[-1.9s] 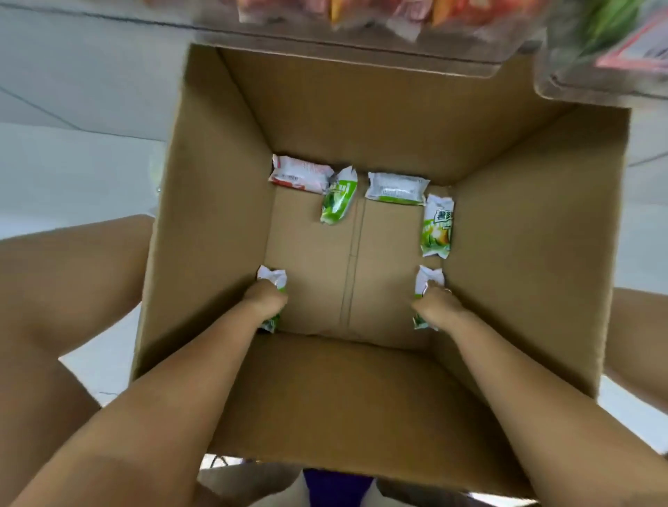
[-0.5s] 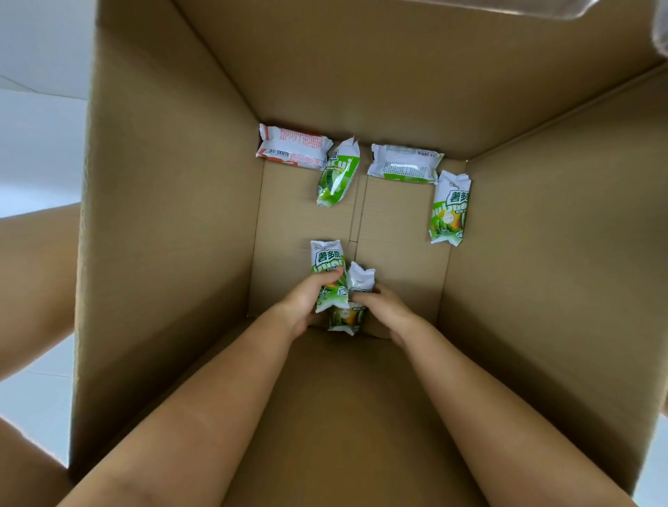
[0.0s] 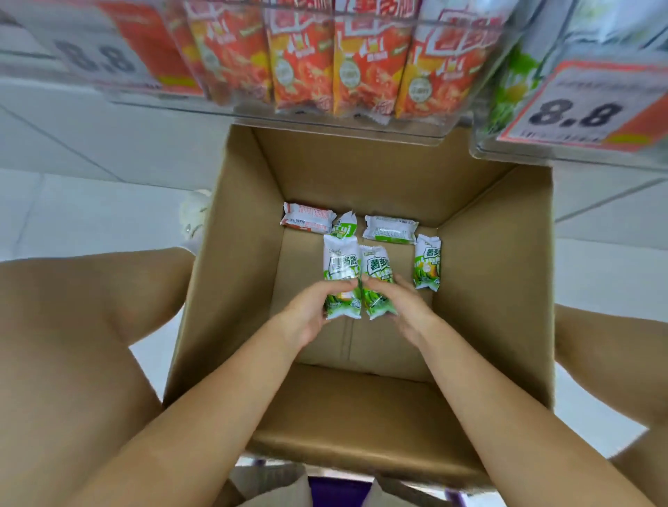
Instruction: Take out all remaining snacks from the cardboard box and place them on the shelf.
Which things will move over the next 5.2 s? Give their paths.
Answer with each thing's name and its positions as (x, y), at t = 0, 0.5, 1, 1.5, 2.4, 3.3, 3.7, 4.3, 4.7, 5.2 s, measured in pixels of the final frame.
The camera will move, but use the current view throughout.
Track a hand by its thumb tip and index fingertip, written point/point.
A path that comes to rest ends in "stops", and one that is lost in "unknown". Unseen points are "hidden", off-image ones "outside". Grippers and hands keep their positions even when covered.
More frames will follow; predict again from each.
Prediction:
green and white snack packet: (341, 276) (385, 234) outside outside outside outside stops
green and white snack packet: (377, 280) (454, 243) outside outside outside outside stops
green and white snack packet: (345, 224) (345, 224) (345, 224) (345, 224) (345, 224) (345, 224) (345, 224) (345, 224) (349, 246) (361, 301)
green and white snack packet: (427, 262) (427, 262) (427, 262) (427, 262) (427, 262) (427, 262) (427, 262) (427, 262) (429, 260) (408, 293)
left hand: (359, 288)/(365, 282) (432, 265)/(427, 254) outside unknown
right hand: (365, 273)/(379, 264) (440, 242)/(442, 224) outside outside outside outside (623, 200)/(622, 128) (403, 276)/(405, 263) (419, 287)/(423, 260) (405, 304)/(411, 284)

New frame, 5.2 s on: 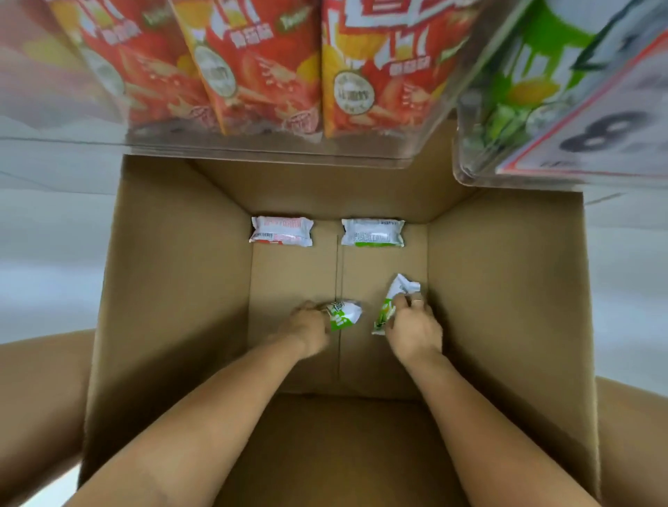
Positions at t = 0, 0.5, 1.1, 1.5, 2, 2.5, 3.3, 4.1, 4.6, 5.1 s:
green and white snack packet: (341, 315) (331, 310) (326, 304) (302, 383) (303, 430) (274, 412) (295, 438) hidden hidden hidden
green and white snack packet: (396, 301) (382, 317) (365, 330) (371, 467) outside outside (372, 459) hidden hidden hidden
left hand: (324, 334)/(327, 326) (322, 340)/(323, 333) (328, 334)/(315, 320) (313, 427)/(333, 394) (295, 483)/(303, 398) (277, 415)/(269, 372) (332, 504)/(317, 391) unknown
right hand: (390, 320)/(397, 294) (369, 352)/(375, 322) (349, 343)/(348, 329) (320, 489)/(306, 416) outside/(316, 434) outside/(291, 454) (371, 467)/(353, 421) unknown

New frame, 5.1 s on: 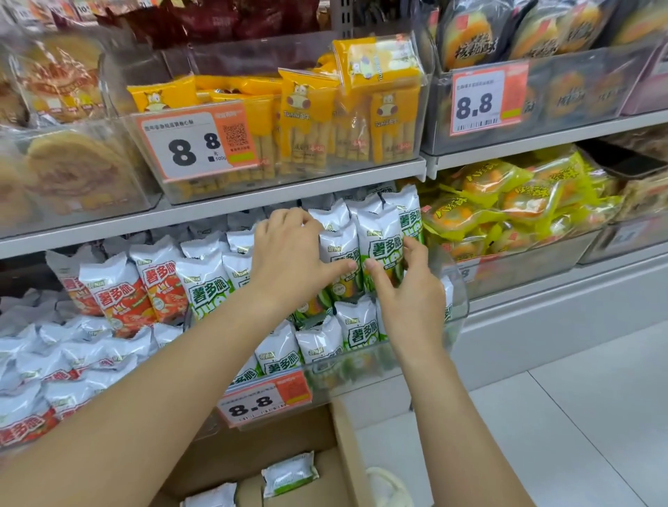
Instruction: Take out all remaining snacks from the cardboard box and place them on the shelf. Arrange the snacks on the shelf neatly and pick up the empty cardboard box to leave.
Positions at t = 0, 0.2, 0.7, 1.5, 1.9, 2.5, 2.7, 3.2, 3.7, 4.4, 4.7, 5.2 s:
green and white snack packet: (289, 475) (289, 475) (289, 475) (289, 475) (289, 475) (289, 475) (282, 496) (324, 498) outside outside outside (266, 407)
red and white snack packet: (210, 498) (210, 498) (210, 498) (210, 498) (210, 498) (210, 498) outside outside outside outside outside (78, 445)
left hand: (360, 255)/(322, 226) (360, 257)/(325, 225) (350, 247)/(319, 245) (134, 415)/(161, 384) outside outside outside outside outside outside outside (40, 493)/(21, 437)
right hand: (369, 258)/(401, 239) (371, 262)/(403, 235) (378, 259)/(405, 233) (331, 381)/(322, 358) outside outside outside/(269, 492) outside outside outside outside (228, 471)/(261, 395)

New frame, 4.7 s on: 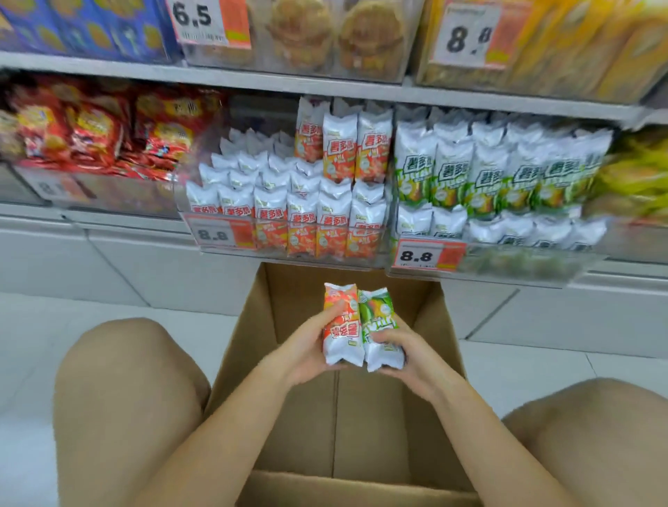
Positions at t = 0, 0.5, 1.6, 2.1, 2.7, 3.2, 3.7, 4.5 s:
green and white snack packet: (380, 328) (453, 253) (399, 156) (516, 167) (609, 175) (608, 170) (605, 175) (601, 158)
red and white snack packet: (342, 323) (346, 225) (309, 142) stops
left hand: (350, 305)/(367, 317) (355, 233)/(329, 205) (316, 139)/(299, 154) (382, 170)/(365, 139) (429, 211)/(419, 162) stops
right hand: (366, 337)/(360, 311) (449, 267)/(471, 236) (383, 172)/(415, 135) (500, 177)/(547, 146) (598, 178)/(622, 153) (560, 202)/(626, 165) (586, 206)/(602, 170) (540, 209)/(541, 195)

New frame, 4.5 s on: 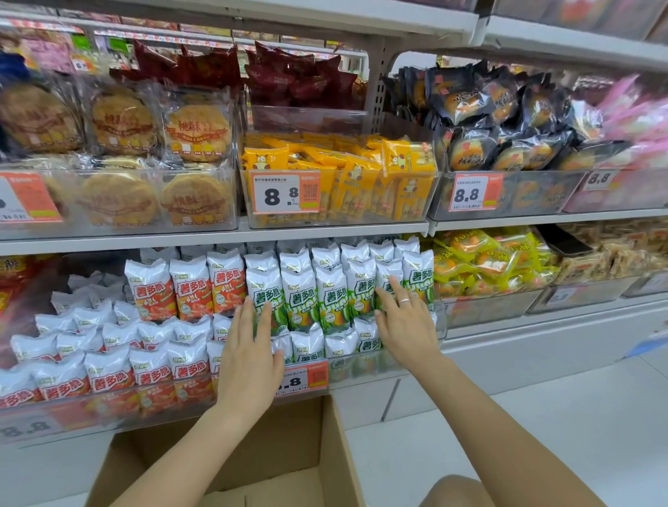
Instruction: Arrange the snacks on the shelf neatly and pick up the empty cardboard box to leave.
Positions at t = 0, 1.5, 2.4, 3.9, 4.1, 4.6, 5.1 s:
open cardboard box: (240, 465) (240, 465) (240, 465) (240, 465) (240, 465) (240, 465) outside
clear bin of red snack packets: (115, 366) (140, 354) (149, 324) (141, 325) stops
clear bin of green snack packets: (342, 337) (342, 337) (342, 337) (331, 306) stops
left hand: (281, 342)/(265, 297) (42, 441)/(47, 419) (91, 371)/(96, 344) (268, 352)/(291, 331) (273, 354)/(293, 331) (330, 296)/(323, 271) (191, 458)/(186, 428)
right hand: (380, 313)/(382, 296) (226, 400)/(208, 386) (214, 374)/(196, 350) (370, 330)/(371, 322) (372, 327)/(374, 318) (350, 333)/(351, 305) (326, 401)/(327, 388)

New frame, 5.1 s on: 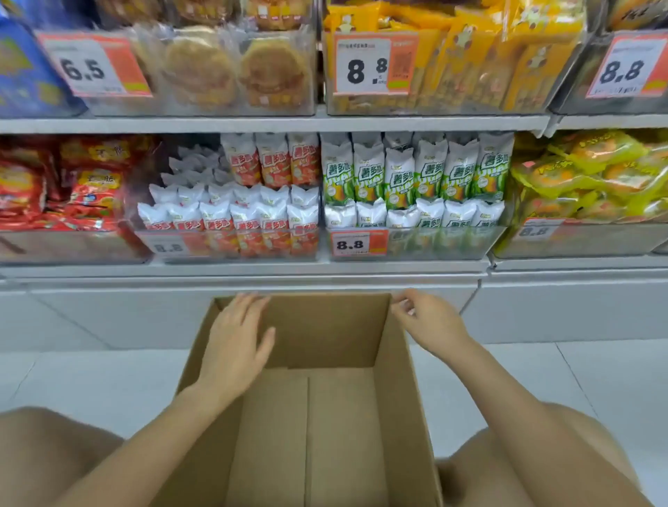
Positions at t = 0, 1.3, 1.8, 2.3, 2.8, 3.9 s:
open cardboard box: (310, 408) (63, 413) outside outside hidden hidden
left hand: (271, 326)/(266, 304) outside outside unknown
right hand: (395, 304)/(396, 293) (115, 360)/(128, 361) outside unknown

